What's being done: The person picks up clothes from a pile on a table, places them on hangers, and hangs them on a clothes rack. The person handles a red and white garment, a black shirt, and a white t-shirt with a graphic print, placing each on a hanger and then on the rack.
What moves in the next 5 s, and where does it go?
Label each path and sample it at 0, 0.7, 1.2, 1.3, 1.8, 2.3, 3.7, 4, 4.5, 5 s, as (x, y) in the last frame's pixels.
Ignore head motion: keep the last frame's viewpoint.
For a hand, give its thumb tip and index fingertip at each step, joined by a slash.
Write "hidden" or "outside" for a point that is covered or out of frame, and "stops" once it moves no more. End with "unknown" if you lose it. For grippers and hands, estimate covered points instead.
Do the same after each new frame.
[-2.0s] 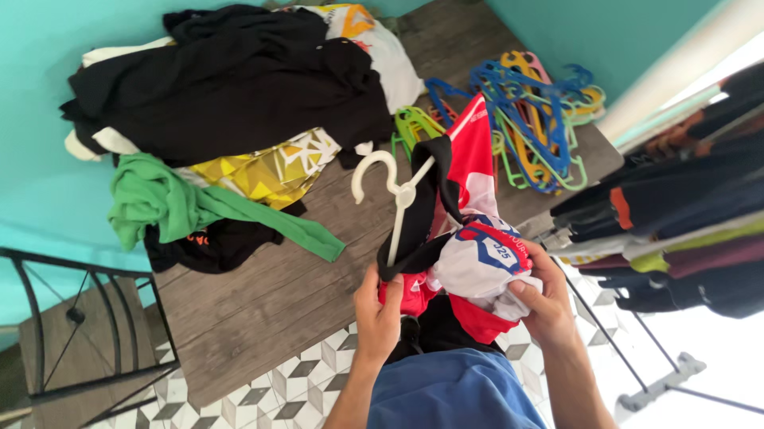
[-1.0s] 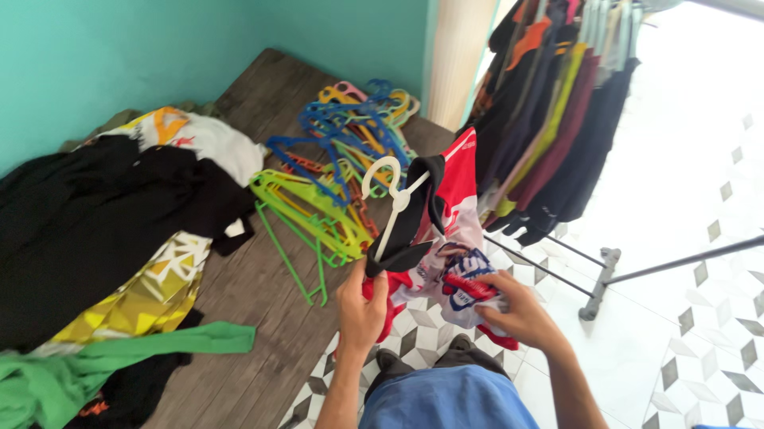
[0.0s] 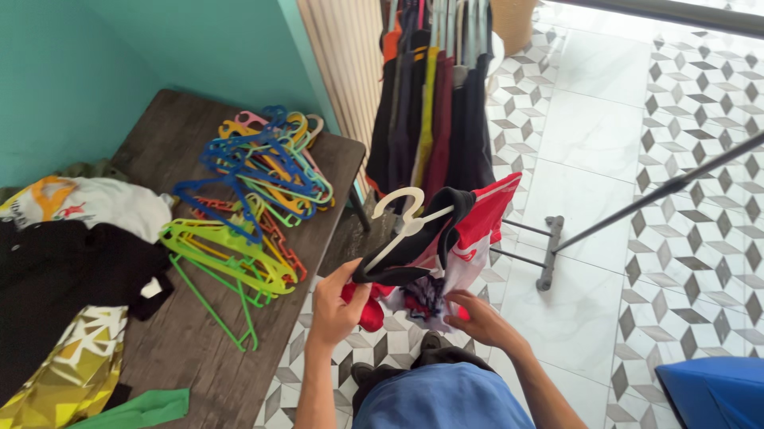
red and white shirt with black collar: (439, 253) (452, 245) (461, 237) (456, 232) (449, 212) (437, 226) (573, 184) (554, 182) (542, 140) (539, 110)
white plastic hanger: (411, 226) (475, 219) (475, 211) (473, 208) (443, 198) (435, 211) (597, 149) (581, 127) (597, 48) (585, 19)
left hand: (368, 280)/(368, 261) (404, 248)/(414, 229) (399, 228)/(410, 208) (393, 222)/(406, 204) (403, 184)/(414, 174) (418, 210)/(422, 207) (524, 103)/(534, 91) (526, 94)/(537, 61) (516, 152)/(522, 119) (520, 164)/(522, 152)
right hand: (447, 319)/(446, 298) (505, 243)/(517, 193) (529, 242)/(524, 195) (531, 235)/(519, 199) (509, 227)/(499, 203) (499, 230)/(489, 208) (627, 231)/(621, 210) (586, 211)/(588, 188) (578, 141)/(590, 104) (566, 102)/(582, 70)

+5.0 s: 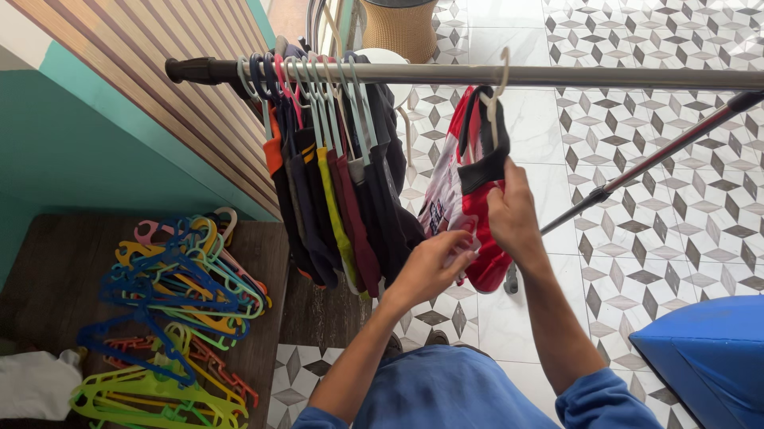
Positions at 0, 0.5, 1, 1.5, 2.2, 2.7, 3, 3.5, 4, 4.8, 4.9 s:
red and white shirt with black collar: (475, 197) (466, 181) (464, 193) (456, 195) (457, 202) (430, 195) (414, 193) (409, 203) (424, 222) stops
white plastic hanger: (492, 110) (481, 108) (482, 113) (482, 113) (474, 128) (436, 115) (410, 115) (395, 120) (412, 127) (419, 153) (419, 153)
left hand: (474, 255)/(471, 239) (493, 252)/(481, 255) (481, 262)/(466, 264) (392, 153)/(383, 157) (363, 103)/(355, 113) (365, 106)/(358, 108) (364, 104)/(359, 109) (364, 105)/(358, 111) (368, 104)/(359, 95) (383, 140)/(372, 85) (381, 142)/(368, 89)
right hand: (497, 187)/(502, 154) (481, 198)/(488, 166) (474, 232)/(489, 202) (487, 163)/(502, 147) (486, 97)/(494, 103) (443, 82)/(449, 88) (415, 82)/(420, 87) (390, 87)/(396, 91) (397, 106)/(403, 76) (393, 139)/(386, 94) (392, 138)/(387, 94)

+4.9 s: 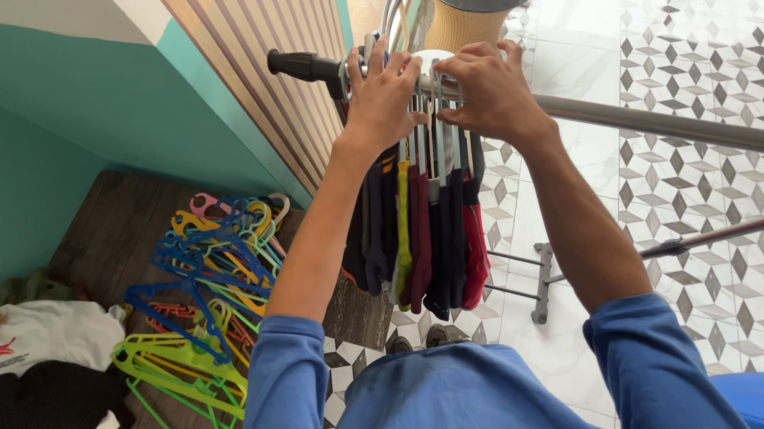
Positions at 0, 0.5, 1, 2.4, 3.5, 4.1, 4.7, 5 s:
white plastic hanger: (467, 141) (467, 141) (467, 141) (461, 123) (457, 143) stops
left hand: (424, 124)/(418, 61) (421, 122)/(419, 66) (425, 129)/(422, 63) (449, 128)/(448, 73) (405, 273)/(391, 246) (412, 311)/(400, 285) (431, 332)/(410, 307) (407, 361)/(382, 339)
right hand: (438, 121)/(438, 69) (441, 124)/(440, 73) (443, 133)/(440, 68) (454, 130)/(457, 79) (446, 287)/(449, 261) (453, 320)/(453, 294) (466, 341)/(455, 314) (442, 357)/(427, 323)

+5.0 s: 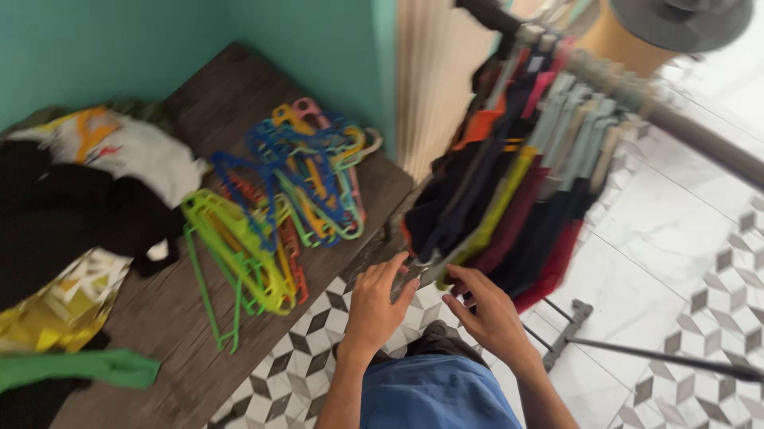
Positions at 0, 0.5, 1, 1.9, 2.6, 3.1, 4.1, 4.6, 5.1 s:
black polo shirt: (72, 220) (72, 220) (72, 220) (72, 220) (72, 220) (72, 220) (27, 232) (115, 269) (144, 274)
left hand: (415, 283)/(406, 255) (316, 309)/(300, 285) (219, 354)/(201, 334) (183, 293)/(166, 281) (174, 258)/(158, 247) (61, 188)/(50, 185) (56, 206)/(35, 198) (123, 245)/(114, 239) (177, 275)/(160, 276)
right hand: (445, 298)/(449, 266) (354, 319)/(352, 280) (260, 334)/(254, 301) (217, 277)/(206, 255) (204, 262)/(185, 235) (198, 263)/(185, 238) (202, 266)/(188, 243) (211, 263)/(209, 242) (222, 234)/(217, 214)

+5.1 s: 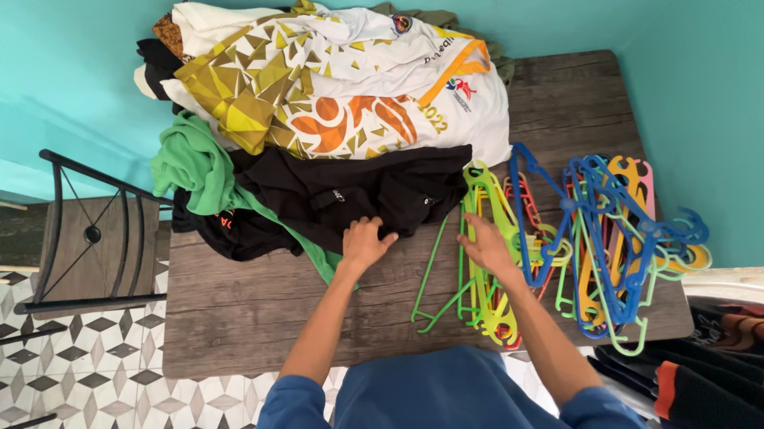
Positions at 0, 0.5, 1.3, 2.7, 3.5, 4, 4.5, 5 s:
black polo shirt: (352, 193) (359, 199) (370, 211) (381, 265) (376, 259) (374, 241) (373, 235) (367, 236)
left hand: (395, 237)/(379, 223) (401, 249)/(373, 210) (370, 205)/(378, 202) (316, 231)/(308, 214) (347, 204)/(333, 186) (344, 177)/(330, 145) (377, 255)/(373, 242) (397, 300)/(390, 276)
right hand: (460, 237)/(466, 213) (457, 213)/(464, 182) (444, 225)/(460, 178) (450, 220)/(442, 207) (422, 191)/(426, 160) (412, 168)/(417, 146) (433, 243)/(435, 233) (471, 243)/(488, 215)

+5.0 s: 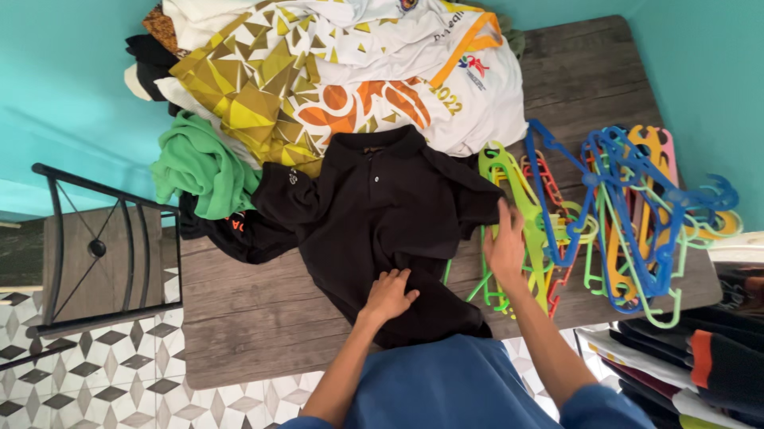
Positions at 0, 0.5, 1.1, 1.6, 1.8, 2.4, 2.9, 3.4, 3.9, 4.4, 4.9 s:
blue plastic hanger: (561, 191) (561, 191) (561, 191) (559, 190) (558, 188) (562, 187) (563, 171) (430, 221) (412, 242) (424, 243) (448, 230)
left hand: (417, 294)/(407, 270) (430, 249)/(421, 234) (450, 238)/(442, 223) (472, 244)/(463, 222) (473, 246)/(463, 223) (481, 250)/(465, 220) (469, 246)/(461, 229) (403, 233)/(407, 225) (390, 253)/(394, 250) (400, 256)/(405, 253) (373, 198)/(364, 180)
right hand: (488, 230)/(503, 200) (447, 231)/(453, 218) (479, 236)/(485, 219) (565, 230)/(587, 217) (565, 228)/(580, 221) (578, 227)/(582, 222) (581, 227)/(581, 216) (492, 255)/(485, 244) (455, 229)/(448, 218) (456, 229)/(453, 234) (473, 230)/(473, 231)

